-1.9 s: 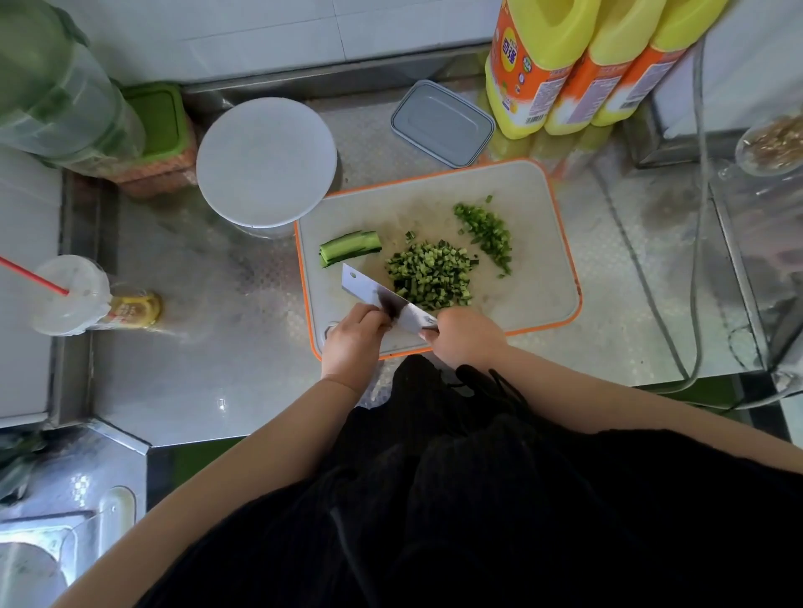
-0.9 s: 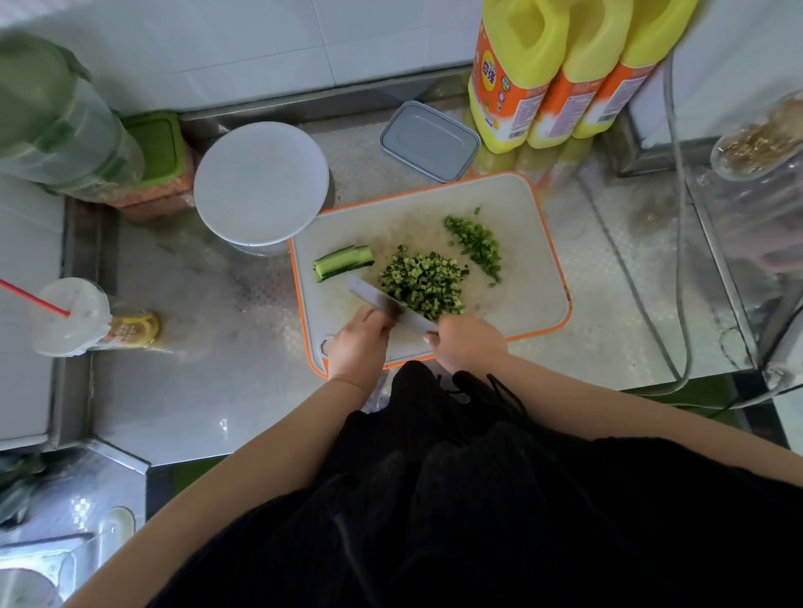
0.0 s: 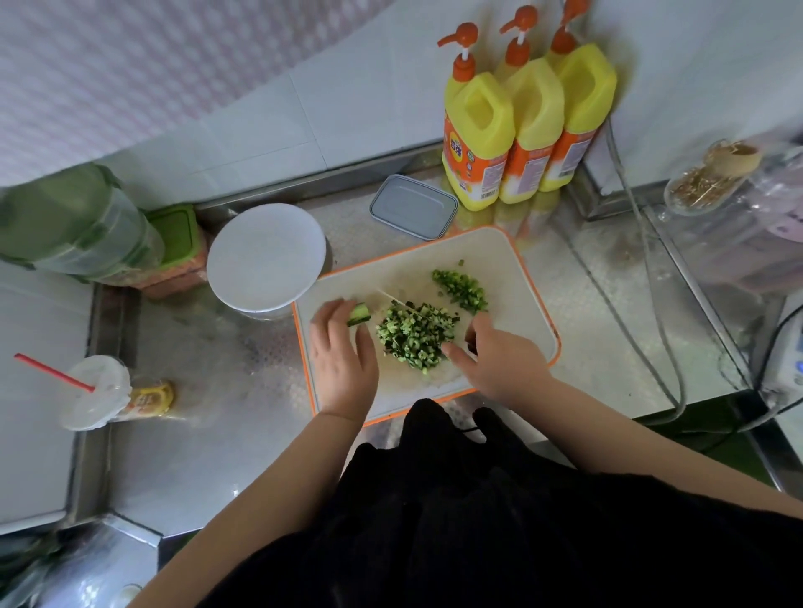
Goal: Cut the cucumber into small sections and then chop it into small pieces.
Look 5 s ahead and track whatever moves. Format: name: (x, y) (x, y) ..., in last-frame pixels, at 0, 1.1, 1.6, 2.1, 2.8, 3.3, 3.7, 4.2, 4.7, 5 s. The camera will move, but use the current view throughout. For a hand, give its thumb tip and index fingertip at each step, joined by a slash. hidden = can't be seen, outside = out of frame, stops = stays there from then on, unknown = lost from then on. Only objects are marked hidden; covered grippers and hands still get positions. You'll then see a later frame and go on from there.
steel cleaver with black handle: (427, 317) (478, 325) (470, 315) (439, 318) (373, 362) (385, 330) (380, 338) (387, 331) stops
pale green cucumber section: (351, 316) (351, 316) (354, 313) (346, 318) (296, 326) (368, 366) (369, 373) (367, 372) (374, 369) (367, 372)
dark-skinned cucumber section: (355, 322) (355, 322) (359, 319) (348, 323) (299, 328) (370, 361) (370, 370) (366, 371) (367, 376) (346, 336)
left hand: (356, 326)/(349, 303) (397, 311)/(400, 304) (360, 321)/(360, 296) (338, 326)/(338, 311) (293, 341)/(293, 340) (368, 391)/(361, 362) (370, 379)/(368, 357) (367, 377)/(371, 357) (365, 372)/(371, 364) (347, 339)/(347, 323)
right hand: (445, 341)/(474, 338) (516, 352)/(544, 344) (502, 343)/(524, 346) (477, 340)/(498, 344) (409, 373)/(424, 383) (420, 356)/(433, 364) (417, 357)/(430, 365) (421, 355)/(433, 365) stops

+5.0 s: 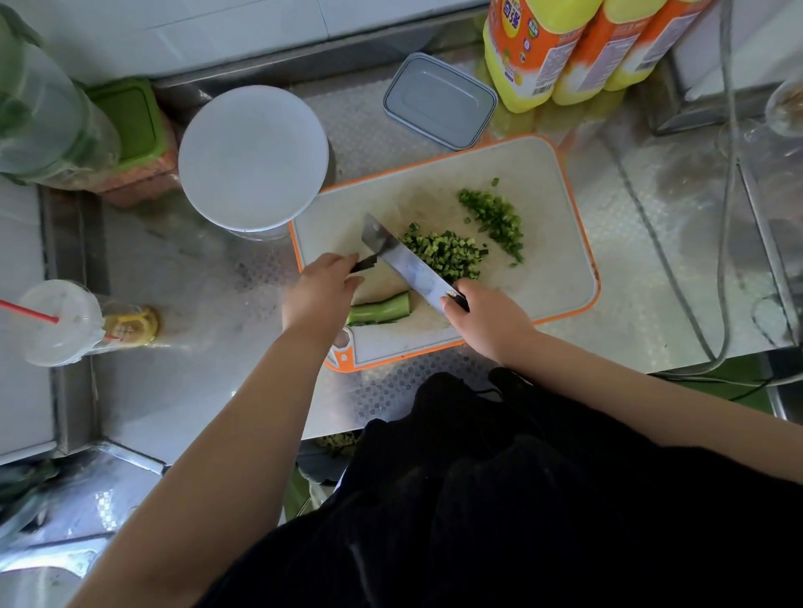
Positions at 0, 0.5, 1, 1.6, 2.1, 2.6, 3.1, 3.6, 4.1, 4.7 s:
steel cleaver with black handle: (410, 265) (399, 259) (403, 295) (409, 299) (404, 303) (407, 293) (406, 300) (407, 294) (404, 302) (401, 301)
pale green cucumber section: (379, 310) (391, 316) (397, 327) (392, 323) (394, 323) (404, 311) (410, 317) stops
left hand: (358, 272)/(356, 252) (386, 321)/(391, 291) (389, 351)/(385, 326) (343, 287)/(342, 265) (388, 338)/(380, 324) (393, 316)/(390, 316) (402, 317)/(396, 318) (401, 315)/(394, 317) (399, 318)/(394, 318) (393, 316)/(391, 315)
right hand: (446, 297)/(465, 311) (441, 292)/(452, 302) (452, 309)/(469, 315) (457, 320)/(476, 326) (451, 323)/(464, 330) (452, 313)/(472, 320) (451, 317)/(464, 321) (455, 318)/(469, 319) (451, 322)/(462, 326) (448, 321)/(462, 327)

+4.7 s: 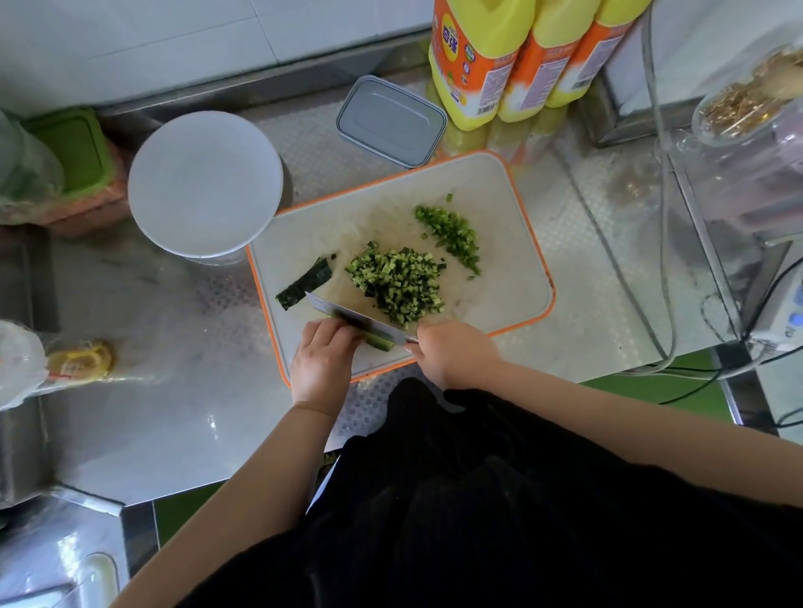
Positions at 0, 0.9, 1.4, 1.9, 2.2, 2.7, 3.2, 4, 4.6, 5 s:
steel cleaver with black handle: (360, 320) (357, 320) (348, 321) (350, 322) (374, 335) (377, 333) (384, 325) (382, 288) stops
pale green cucumber section: (369, 337) (366, 340) (364, 338) (364, 340) (374, 347) (374, 347) (374, 347) (360, 343) (362, 323) (368, 320)
left hand: (355, 334)/(354, 333) (348, 339)/(349, 335) (349, 335)/(349, 334) (346, 329)/(339, 326) (384, 294)/(352, 320) (390, 311)/(371, 320) (395, 298)/(360, 328) (351, 363)/(350, 320) (364, 332)/(346, 318) (378, 329)/(353, 315)
right hand: (407, 338)/(423, 342) (403, 339)/(421, 346) (395, 344)/(413, 354) (402, 345)/(414, 355) (418, 358)/(411, 349) (418, 347)/(410, 345) (412, 344)/(412, 340) (424, 315)/(444, 326) (417, 313)/(440, 323) (420, 321)/(437, 331)

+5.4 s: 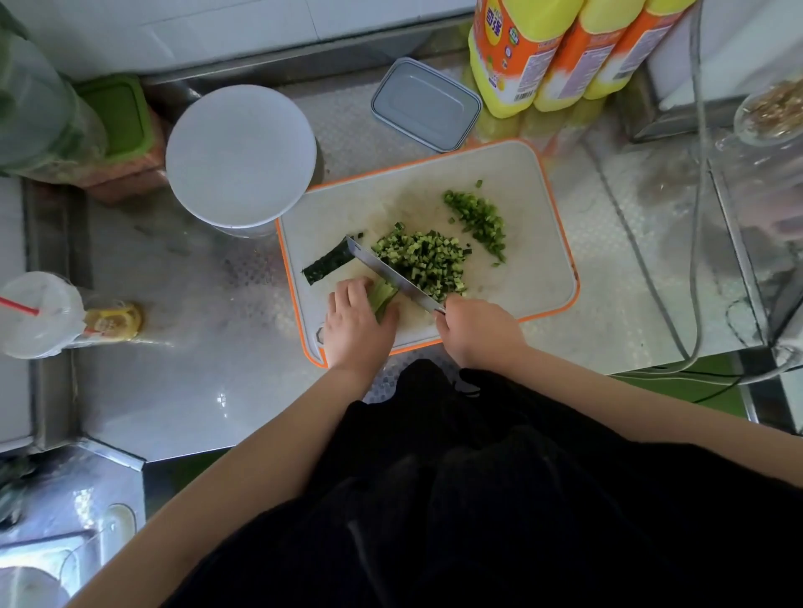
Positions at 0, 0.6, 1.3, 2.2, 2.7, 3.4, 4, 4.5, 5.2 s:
steel cleaver with black handle: (395, 277) (410, 277) (406, 286) (410, 286) (391, 304) (389, 311) (384, 313) (404, 291) (382, 320)
pale green cucumber section: (379, 297) (379, 298) (376, 304) (374, 306) (372, 320) (372, 320) (372, 330) (372, 331) (368, 341)
left hand: (392, 305)/(369, 291) (385, 310)/(375, 307) (381, 308)/(370, 307) (377, 312)/(372, 313) (378, 323)/(373, 323) (376, 331)/(370, 331) (377, 333)/(371, 335) (376, 331)/(373, 332) (374, 336)/(368, 337)
right hand: (436, 307)/(451, 317) (446, 306)/(461, 318) (441, 312)/(456, 319) (445, 312)/(460, 319) (435, 325)/(446, 326) (438, 332)/(447, 332) (429, 331)/(445, 330) (439, 318)/(455, 325) (424, 335)/(441, 338)

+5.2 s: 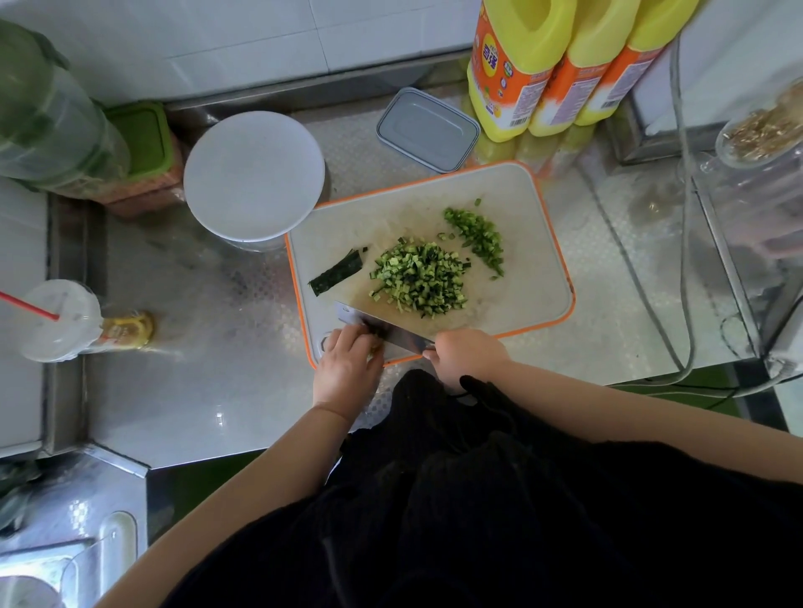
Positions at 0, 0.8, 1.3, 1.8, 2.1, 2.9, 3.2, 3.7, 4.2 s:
steel cleaver with black handle: (385, 330) (381, 333) (408, 302) (401, 309) (406, 300) (396, 301) (397, 313) (394, 305) (403, 303)
pale green cucumber section: (371, 350) (367, 354) (368, 347) (369, 342) (376, 330) (382, 321) (378, 324) (380, 321) (373, 328)
left hand: (377, 346)/(371, 347) (375, 353)/(371, 349) (374, 358)/(360, 338) (366, 351)/(357, 331) (371, 342)/(366, 319) (387, 326)/(380, 318) (384, 326)/(380, 321) stops
right hand: (426, 344)/(442, 348) (423, 350)/(439, 353) (443, 328)/(459, 337) (438, 330)/(456, 338) (443, 323)/(456, 328) (438, 327)/(451, 331) (440, 334)/(449, 342) (434, 330)/(449, 333) (435, 330)/(451, 338)

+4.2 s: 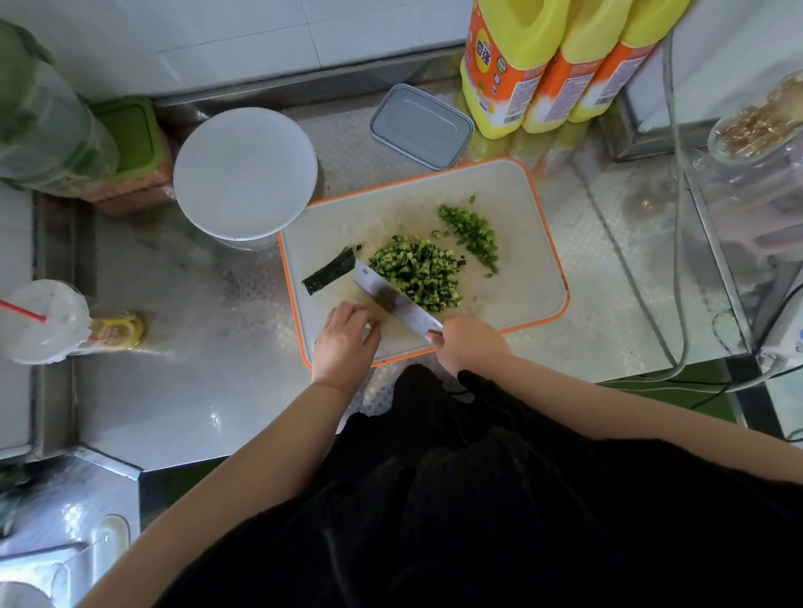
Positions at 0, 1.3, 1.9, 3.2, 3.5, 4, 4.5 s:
steel cleaver with black handle: (398, 301) (385, 316) (401, 302) (413, 295) (417, 271) (413, 266) (398, 285)
dark-skinned cucumber section: (329, 271) (329, 271) (329, 271) (333, 270) (335, 268) (335, 278) (371, 325)
left hand: (375, 326)/(373, 326) (353, 333)/(354, 327) (358, 329)/(361, 325) (328, 288)/(318, 261) (343, 281)/(326, 262) (329, 288)/(325, 270) (357, 338)/(361, 307)
right hand: (430, 328)/(446, 336) (424, 335)/(441, 340) (434, 329)/(450, 337) (445, 321)/(469, 340) (446, 304)/(471, 324) (443, 302)/(467, 323) (430, 315)/(452, 327)

